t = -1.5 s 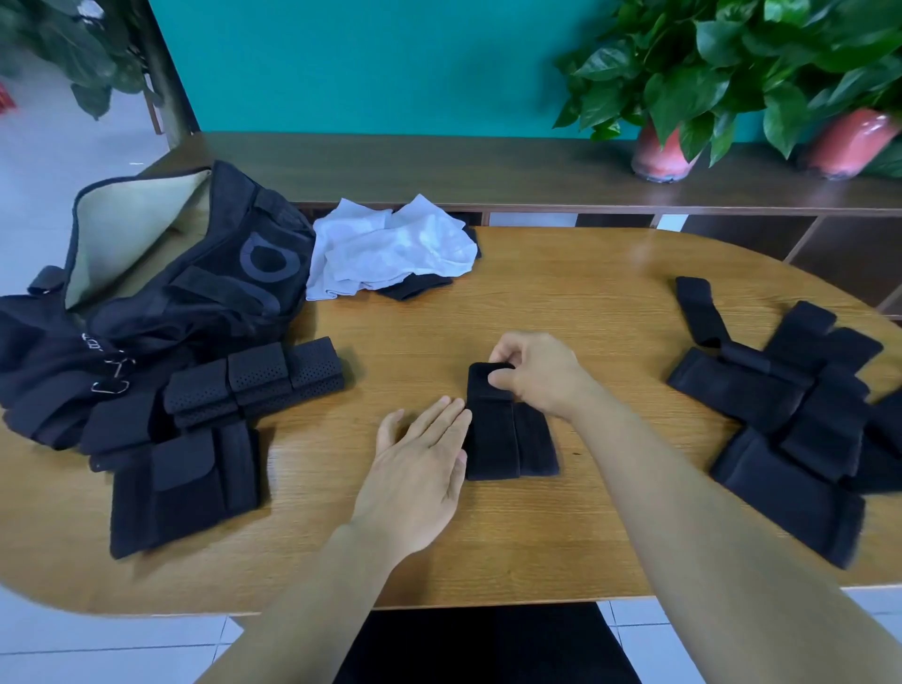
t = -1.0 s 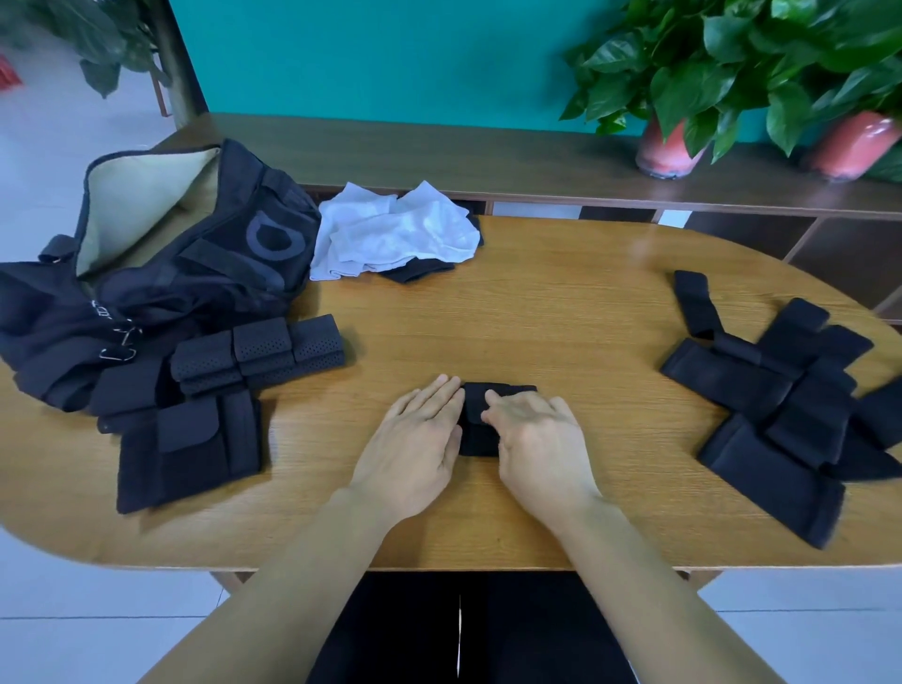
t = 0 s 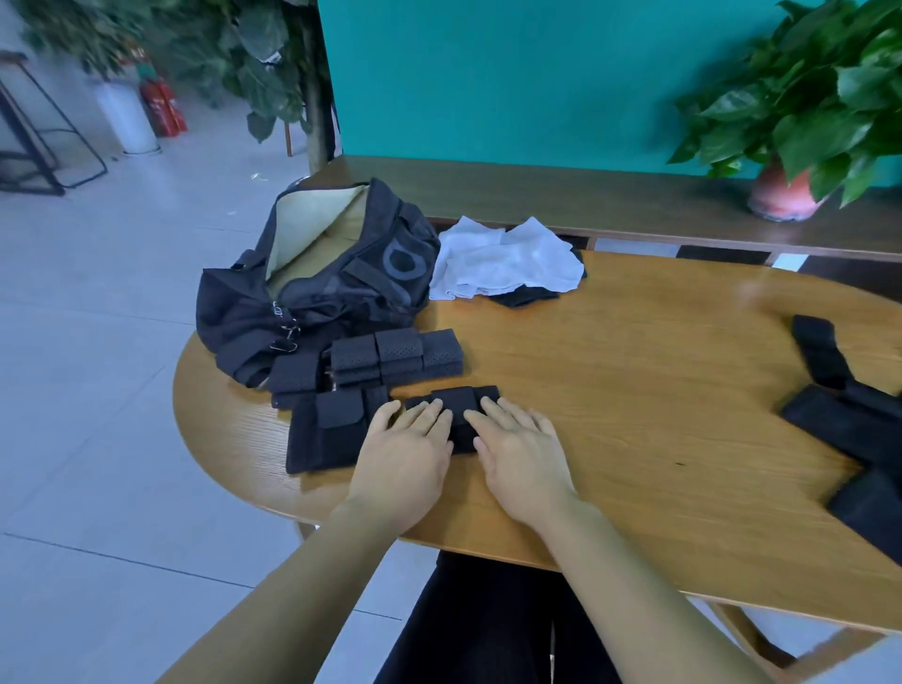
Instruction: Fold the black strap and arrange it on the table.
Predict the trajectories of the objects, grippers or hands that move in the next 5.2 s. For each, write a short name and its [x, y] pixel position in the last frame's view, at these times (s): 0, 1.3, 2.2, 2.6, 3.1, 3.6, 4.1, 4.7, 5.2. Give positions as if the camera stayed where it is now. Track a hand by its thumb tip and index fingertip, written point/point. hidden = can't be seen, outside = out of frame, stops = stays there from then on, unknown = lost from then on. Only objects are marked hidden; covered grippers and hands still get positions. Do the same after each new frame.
black wrist wrap strap: [455, 419] [424, 409] stops
black wrist wrap strap: [843, 416] [843, 416] [833, 405] [732, 430] [660, 451] [640, 446] stops
left hand: [442, 445]/[434, 433] [667, 439]/[696, 399] [762, 423]/[778, 393] [621, 478]/[662, 444] [608, 473]/[620, 452] [612, 466]/[620, 449] [603, 467]/[615, 448] [601, 463]/[608, 447] [597, 460]/[599, 446]
right hand: [478, 430]/[466, 399] [712, 465]/[711, 432] [848, 460]/[885, 442] [854, 459]/[881, 433] [672, 465]/[680, 430] [649, 439]/[629, 444] [624, 380]/[600, 358] [619, 355]/[613, 347] [646, 384]/[639, 364]

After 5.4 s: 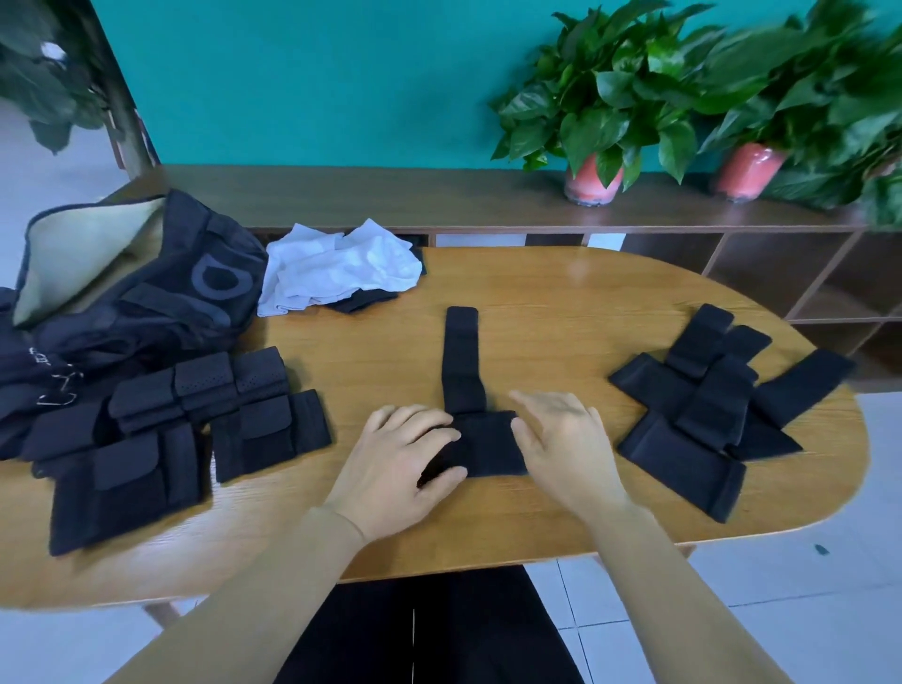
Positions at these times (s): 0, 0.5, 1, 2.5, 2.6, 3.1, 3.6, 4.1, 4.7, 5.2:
black wrist wrap strap: [475, 434] [478, 437] [467, 439] [452, 405] [453, 411] [451, 440] [452, 419] [460, 401] [458, 404] [452, 416]
left hand: [463, 464]/[456, 437] [464, 465]/[467, 430] [438, 445]/[452, 446] [439, 433]/[460, 395] [434, 432]/[461, 397] [424, 439]/[451, 437] [420, 441]/[415, 428] [430, 409]/[423, 410] [424, 388]/[439, 369] [440, 429]/[447, 392]
right hand: [520, 420]/[510, 393] [505, 471]/[481, 413] [497, 449]/[481, 429] [467, 426]/[460, 383] [465, 436]/[460, 387] [482, 461]/[461, 432] [479, 427]/[476, 429] [486, 401]/[500, 419] [478, 405]/[486, 373] [465, 436]/[458, 398]

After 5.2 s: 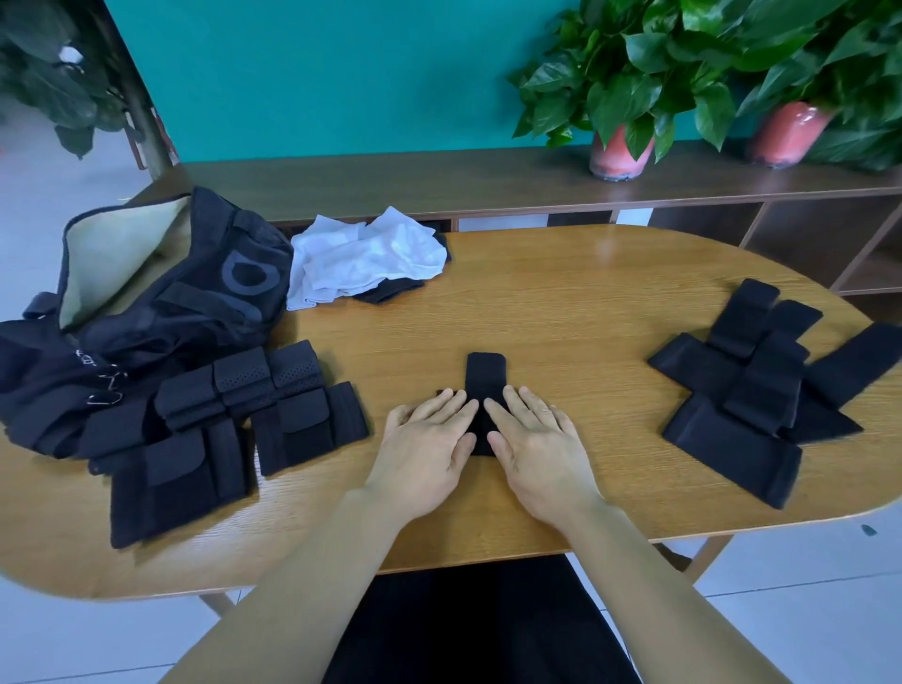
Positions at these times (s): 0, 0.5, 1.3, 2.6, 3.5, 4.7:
black wrist wrap strap: [482, 412] [478, 435] [491, 434] [492, 439] [467, 422] [334, 416]
left hand: [470, 425]/[476, 387] [465, 458]/[471, 416] [450, 447]/[464, 418] [476, 445]/[486, 431] [414, 416]/[391, 429] [250, 459]/[249, 443]
right hand: [498, 432]/[487, 392] [492, 449]/[482, 412] [483, 376]/[463, 369] [505, 468]/[505, 461] [441, 437]/[467, 403] [324, 395]/[323, 376]

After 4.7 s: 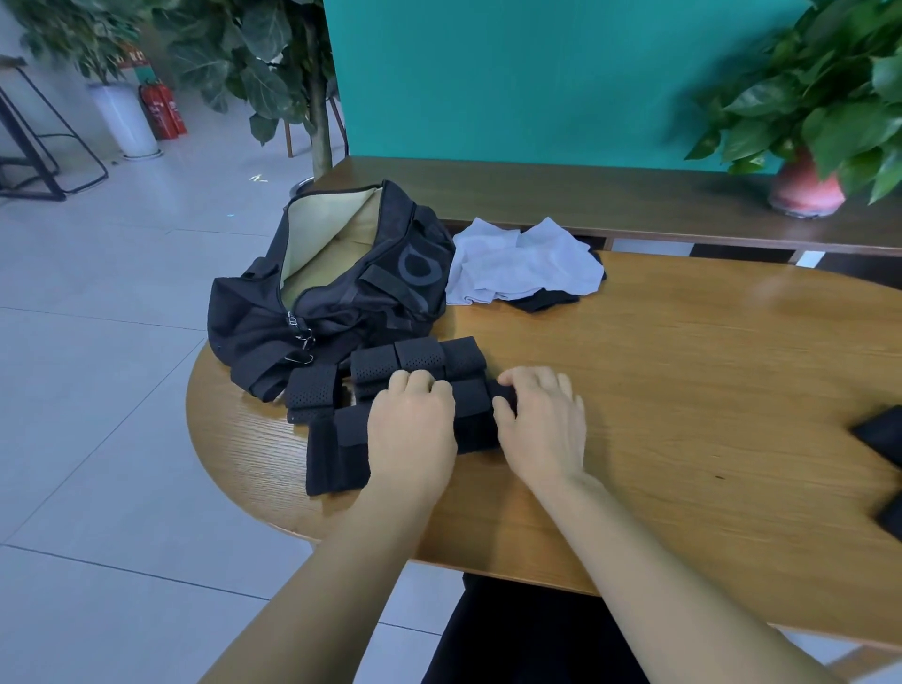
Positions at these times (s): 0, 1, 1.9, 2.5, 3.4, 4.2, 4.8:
black wrist wrap strap: [472, 412] [443, 413] stops
black wrist wrap strap: [882, 432] [882, 432] [892, 446] [784, 427] [720, 459] [653, 491] [658, 486]
left hand: [430, 436]/[437, 422] [604, 429]/[639, 388] [885, 467]/outside [777, 456]/[801, 434] [741, 478]/[743, 441] [683, 496]/[673, 450] [679, 543]/[674, 471]
right hand: [504, 392]/[503, 374] [672, 463]/[646, 447] [890, 533]/outside outside [781, 496]/[761, 473] [674, 416]/[642, 393] [724, 469]/[696, 462]

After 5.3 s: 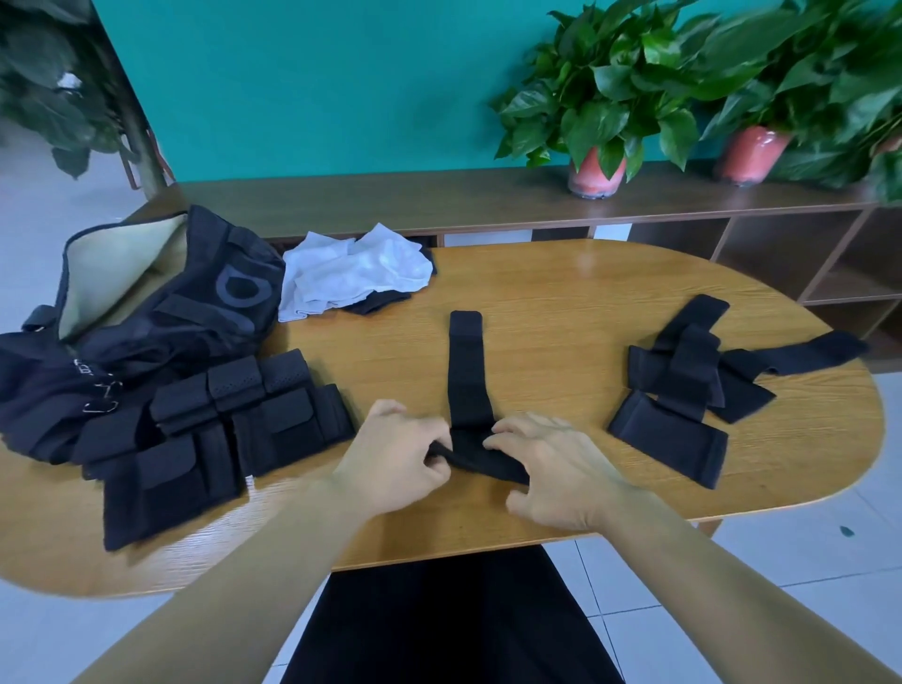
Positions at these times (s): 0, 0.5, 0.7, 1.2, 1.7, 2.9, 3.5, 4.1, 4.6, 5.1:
black wrist wrap strap: [474, 448] [467, 403] [470, 401] [458, 398] [458, 425] [453, 398] [450, 402] [464, 427] [469, 421] [453, 422]
left hand: [442, 446]/[454, 447] [438, 422]/[425, 396] [442, 411]/[419, 379] [447, 413]/[452, 378] [433, 436]/[453, 402] [419, 392]/[409, 383] [442, 410]/[444, 371] [439, 434]/[442, 392] [443, 431]/[443, 389] [446, 432]/[428, 393]
right hand: [505, 486]/[480, 434] [495, 419]/[496, 418] [498, 407]/[502, 409] [474, 404]/[469, 376] [464, 460]/[457, 399] [469, 390]/[500, 395] [452, 413]/[451, 383] [458, 373]/[462, 343] [467, 367]/[451, 361] [484, 423]/[463, 417]

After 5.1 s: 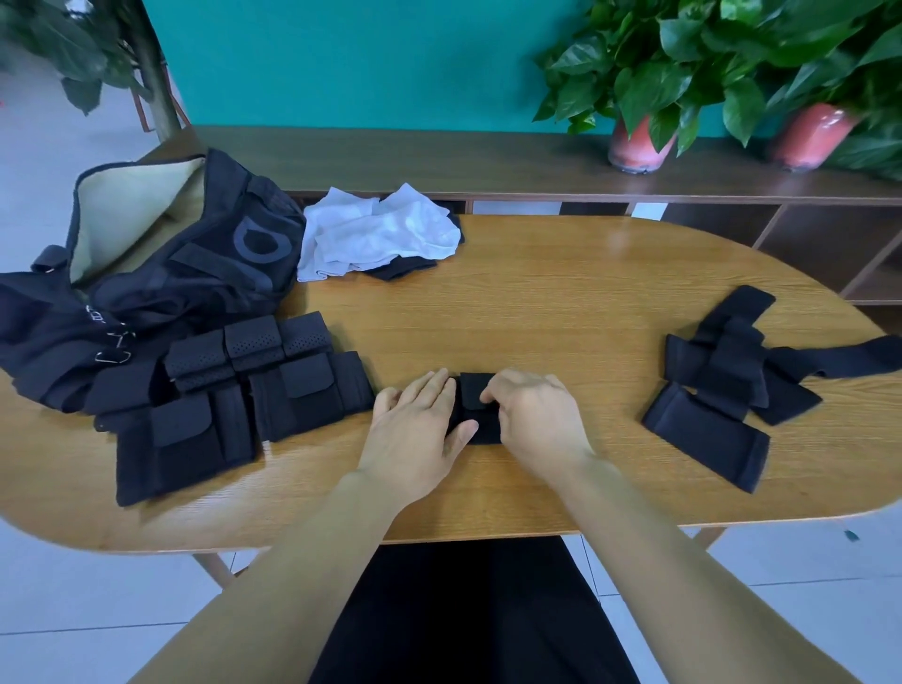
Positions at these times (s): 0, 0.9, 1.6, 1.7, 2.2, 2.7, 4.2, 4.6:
black wrist wrap strap: [478, 406] [516, 413] [352, 394] [307, 398] [182, 430] [189, 435] hidden hidden
black wrist wrap strap: [708, 432] [708, 432] [708, 432] [708, 432] hidden hidden [713, 424] [658, 411]
left hand: [472, 416]/[452, 373] [472, 419]/[469, 418] [304, 384]/[285, 403] [260, 392]/[230, 417] [132, 429]/[111, 447] [159, 439]/[174, 398] [677, 429]/[692, 400] [594, 438]/[605, 427]
right hand: [511, 409]/[489, 402] [535, 420]/[564, 370] [389, 385]/[407, 323] [348, 386]/[365, 324] [225, 404]/[238, 355] [205, 440]/[210, 416] [740, 395]/[767, 351] [723, 394]/[729, 379]

